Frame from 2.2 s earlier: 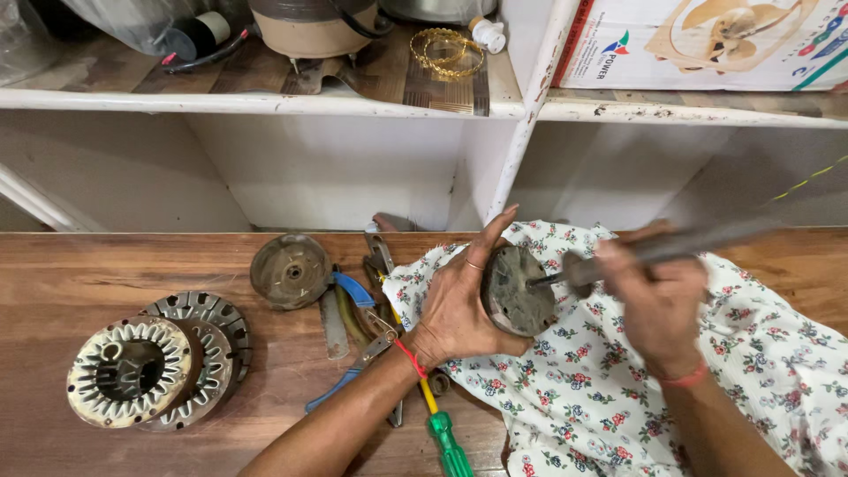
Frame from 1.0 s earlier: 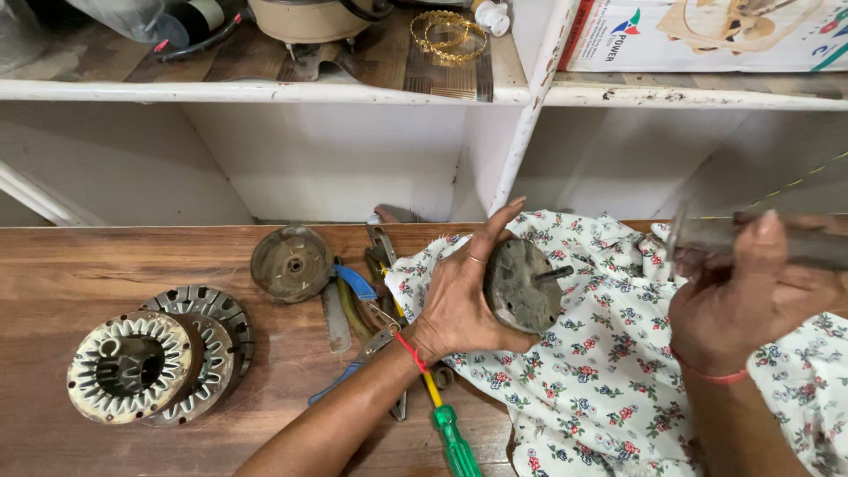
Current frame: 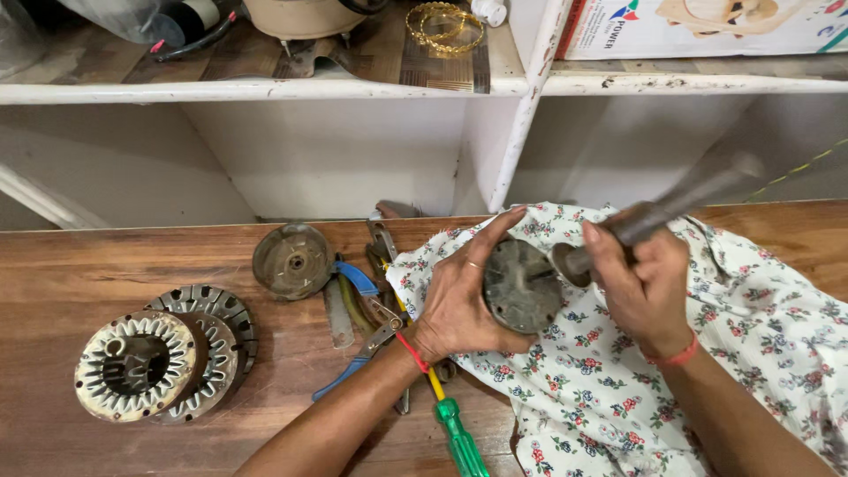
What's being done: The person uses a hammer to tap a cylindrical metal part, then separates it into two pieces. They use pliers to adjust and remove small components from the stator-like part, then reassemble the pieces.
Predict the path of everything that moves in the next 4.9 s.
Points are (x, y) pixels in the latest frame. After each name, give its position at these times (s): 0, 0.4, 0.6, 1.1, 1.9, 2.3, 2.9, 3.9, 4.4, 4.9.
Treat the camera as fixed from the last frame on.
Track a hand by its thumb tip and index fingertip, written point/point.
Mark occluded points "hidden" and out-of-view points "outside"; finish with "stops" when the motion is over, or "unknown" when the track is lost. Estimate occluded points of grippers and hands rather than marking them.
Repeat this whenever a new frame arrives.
flanged metal rod used as a hammer: (649, 219) (693, 211) (622, 218) (585, 236) (566, 255) (563, 260) (580, 253) (735, 174) (696, 194) (598, 291)
round motor housing with rotor and shaft: (521, 285) (529, 285) (511, 274) (499, 264) (508, 279) (509, 285) (515, 289) (530, 293) (509, 269) (486, 250)
rusty slotted stator ring: hidden hidden (520, 313) (508, 292) (514, 313) hidden hidden hidden hidden (499, 334)
left hand: (528, 336)/(519, 206) (543, 339)/(498, 198) (513, 287)/(479, 213) (478, 249)/(494, 240) (512, 288)/(479, 236) (532, 325)/(480, 225) (539, 333)/(485, 218) (543, 344)/(504, 231) (531, 317)/(476, 208) (465, 235)/(463, 221)
right hand: (599, 229)/(600, 251) (634, 209)/(629, 225) (585, 226)/(590, 249) (556, 248)/(570, 258) (559, 266)/(559, 275) (553, 260)/(551, 266) (604, 231)/(608, 212) (740, 182)/(724, 164) (737, 172)/(711, 160) (576, 279)/(592, 275)

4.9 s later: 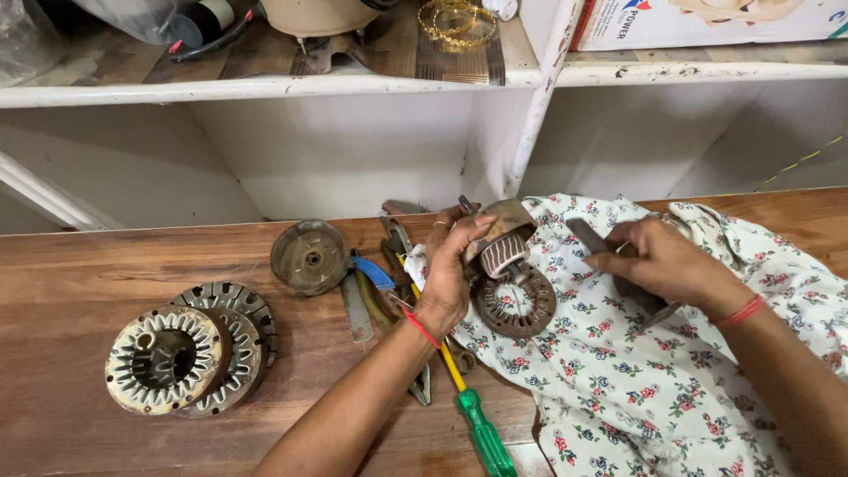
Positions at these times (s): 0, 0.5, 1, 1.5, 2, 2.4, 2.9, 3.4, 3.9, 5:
flanged metal rod used as a hammer: (617, 269) (643, 303) (643, 303) (643, 303) (643, 303) (643, 303) (643, 303) (643, 303) hidden (674, 188)
round motor housing with rotor and shaft: (500, 236) (508, 243) (520, 243) (517, 257) (519, 258) (527, 243) (542, 255) (530, 236) (521, 242) (545, 268)
left hand: (480, 221)/(475, 209) (460, 204)/(514, 212) (486, 205)/(520, 216) (503, 222)/(527, 219) (516, 220)/(521, 228) (537, 228)/(465, 193) (565, 310)/(496, 181) (532, 255)/(463, 195) (544, 269)/(481, 196) (561, 319)/(521, 198)
right hand: (590, 264)/(605, 260) (562, 240)/(577, 217) (519, 286)/(540, 221) (518, 297)/(533, 237) (519, 289)/(539, 244) (534, 275)/(542, 248) (553, 299)/(534, 239) (523, 278)/(549, 231) (534, 294)/(538, 257) (704, 180)/(683, 167)

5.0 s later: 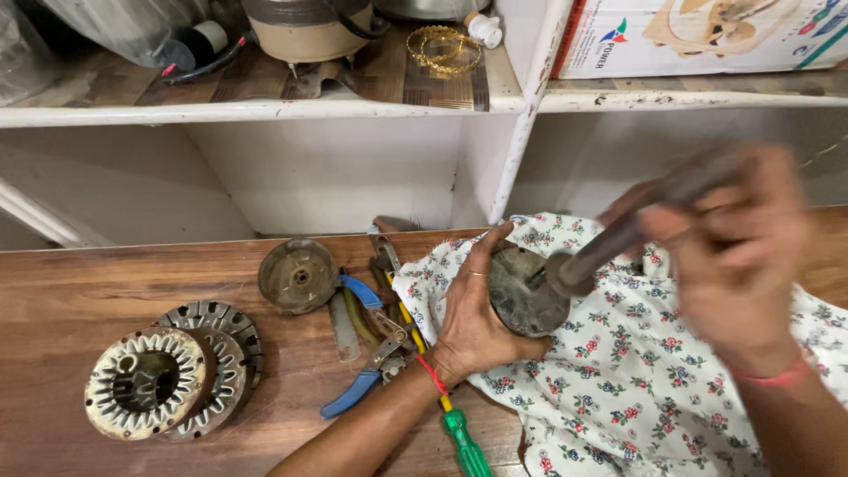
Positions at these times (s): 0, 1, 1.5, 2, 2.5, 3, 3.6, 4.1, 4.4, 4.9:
flanged metal rod used as a hammer: (643, 223) (757, 177) (775, 168) (747, 217) (661, 273) (673, 270) (717, 252) (745, 250) (699, 270) (580, 303)
round motor housing with rotor and shaft: (529, 291) (525, 291) (524, 289) (528, 286) (531, 289) (530, 298) (528, 295) (529, 303) (520, 300) (495, 262)
left hand: (544, 342)/(504, 221) (539, 342)/(501, 222) (532, 339)/(505, 225) (533, 339)/(507, 228) (535, 340)/(512, 226) (534, 350)/(513, 233) (529, 347)/(510, 232) (528, 352)/(515, 239) (527, 349)/(503, 234) (471, 250)/(483, 235)
right hand: (677, 209)/(658, 195) (642, 246)/(635, 227) (636, 246)/(629, 227) (630, 253)/(624, 233) (638, 259)/(635, 237) (653, 257)/(650, 237) (666, 261)/(665, 238) (670, 264)/(670, 241) (704, 265)/(700, 238) (562, 287)/(586, 278)

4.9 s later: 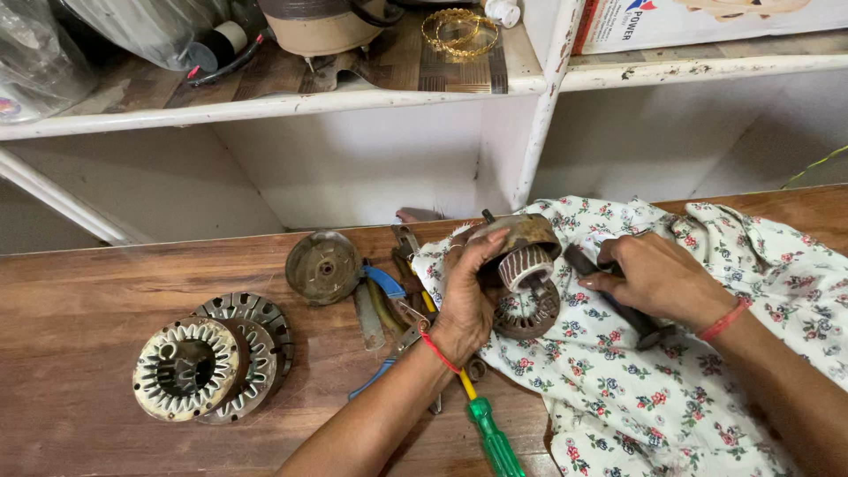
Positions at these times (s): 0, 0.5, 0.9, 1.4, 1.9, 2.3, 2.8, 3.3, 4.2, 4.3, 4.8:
flanged metal rod used as a hammer: (610, 294) hidden hidden hidden hidden hidden hidden hidden (634, 338) stops
round motor housing with rotor and shaft: (519, 252) (528, 242) (518, 257) (527, 256) (513, 260) (516, 251) (513, 254) (511, 254) (548, 273) (556, 271) (554, 295)
left hand: (495, 239)/(507, 225) (497, 237)/(514, 233) (504, 249)/(511, 242) (529, 261)/(487, 219) (509, 243)/(495, 229) (507, 250)/(464, 217) (506, 243)/(504, 223) (501, 242)/(463, 220) (550, 341)/(484, 160) (529, 342)/(467, 154) (536, 330)/(566, 237)
right hand: (590, 278)/(616, 269) (523, 263)/(544, 228) (518, 291)/(538, 244) (523, 287)/(544, 251) (510, 294)/(536, 251) (514, 279)/(531, 260) (507, 288)/(534, 255) (506, 294)/(528, 255) (566, 289)/(554, 278) (574, 291)/(563, 279) (572, 305)/(565, 301)

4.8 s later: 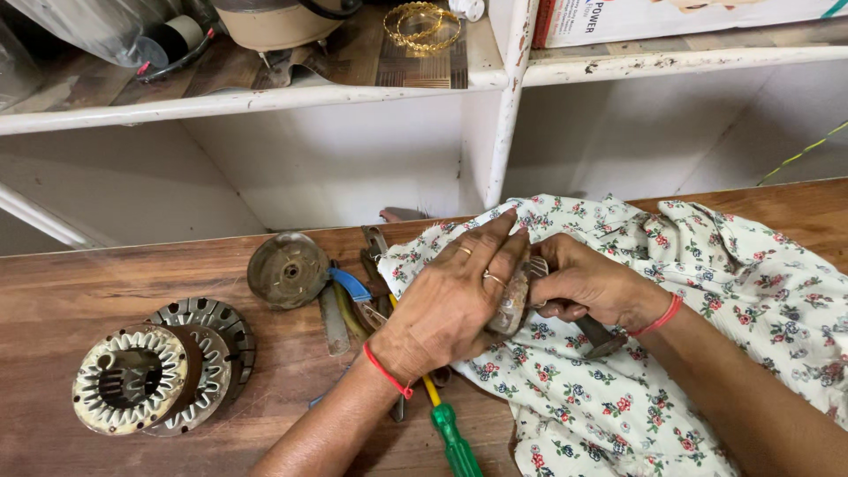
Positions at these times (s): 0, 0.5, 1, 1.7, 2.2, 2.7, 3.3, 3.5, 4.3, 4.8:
round motor housing with rotor and shaft: (514, 291) (500, 289) (470, 293) (496, 291) (489, 293) (463, 289) (483, 283) (489, 286) (473, 294) (477, 292)
left hand: (495, 329)/(520, 230) (492, 335)/(497, 221) (452, 347)/(481, 238) (474, 322)/(502, 229) (462, 324)/(496, 231) (447, 339)/(478, 232) (476, 329)/(481, 221) (457, 310)/(501, 227) (463, 336)/(473, 260) (476, 335)/(481, 255)
right hand: (534, 302)/(528, 297) (517, 329)/(523, 279) (501, 306)/(485, 269) (503, 305)/(492, 280) (507, 317)/(500, 267) (506, 295)/(489, 273) (513, 305)/(504, 248) (513, 303)/(497, 283) (503, 330)/(483, 273) (503, 332)/(478, 282)

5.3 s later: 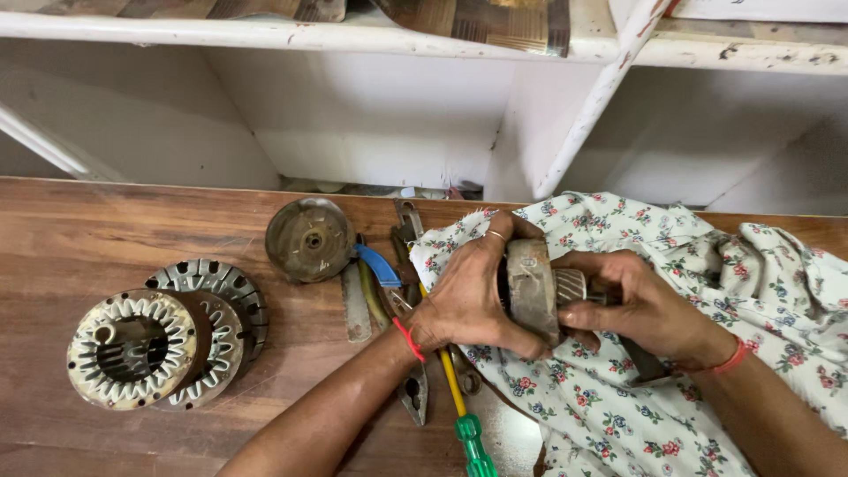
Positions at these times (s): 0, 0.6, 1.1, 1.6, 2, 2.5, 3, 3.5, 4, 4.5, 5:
round motor housing with rotor and shaft: (537, 291) (528, 293) (543, 293) (544, 276) (553, 293) (546, 290) (551, 279) (553, 270) (548, 271) (542, 258) (567, 281)
left hand: (540, 345)/(531, 238) (512, 325)/(554, 255) (537, 355)/(565, 237) (547, 338)/(571, 224) (536, 351)/(593, 248) (530, 340)/(577, 237) (559, 328)/(539, 207) (560, 338)/(565, 214) (546, 308)/(559, 217) (547, 270)/(552, 218) (559, 375)/(585, 212)
right hand: (561, 319)/(543, 290) (558, 336)/(557, 273) (574, 299)/(542, 284) (571, 303)/(550, 260) (577, 340)/(563, 278) (569, 341)/(571, 265) (575, 306)/(560, 265) (571, 310)/(553, 275) (566, 326)/(558, 269) (567, 307)/(587, 233) (566, 317)/(588, 258)

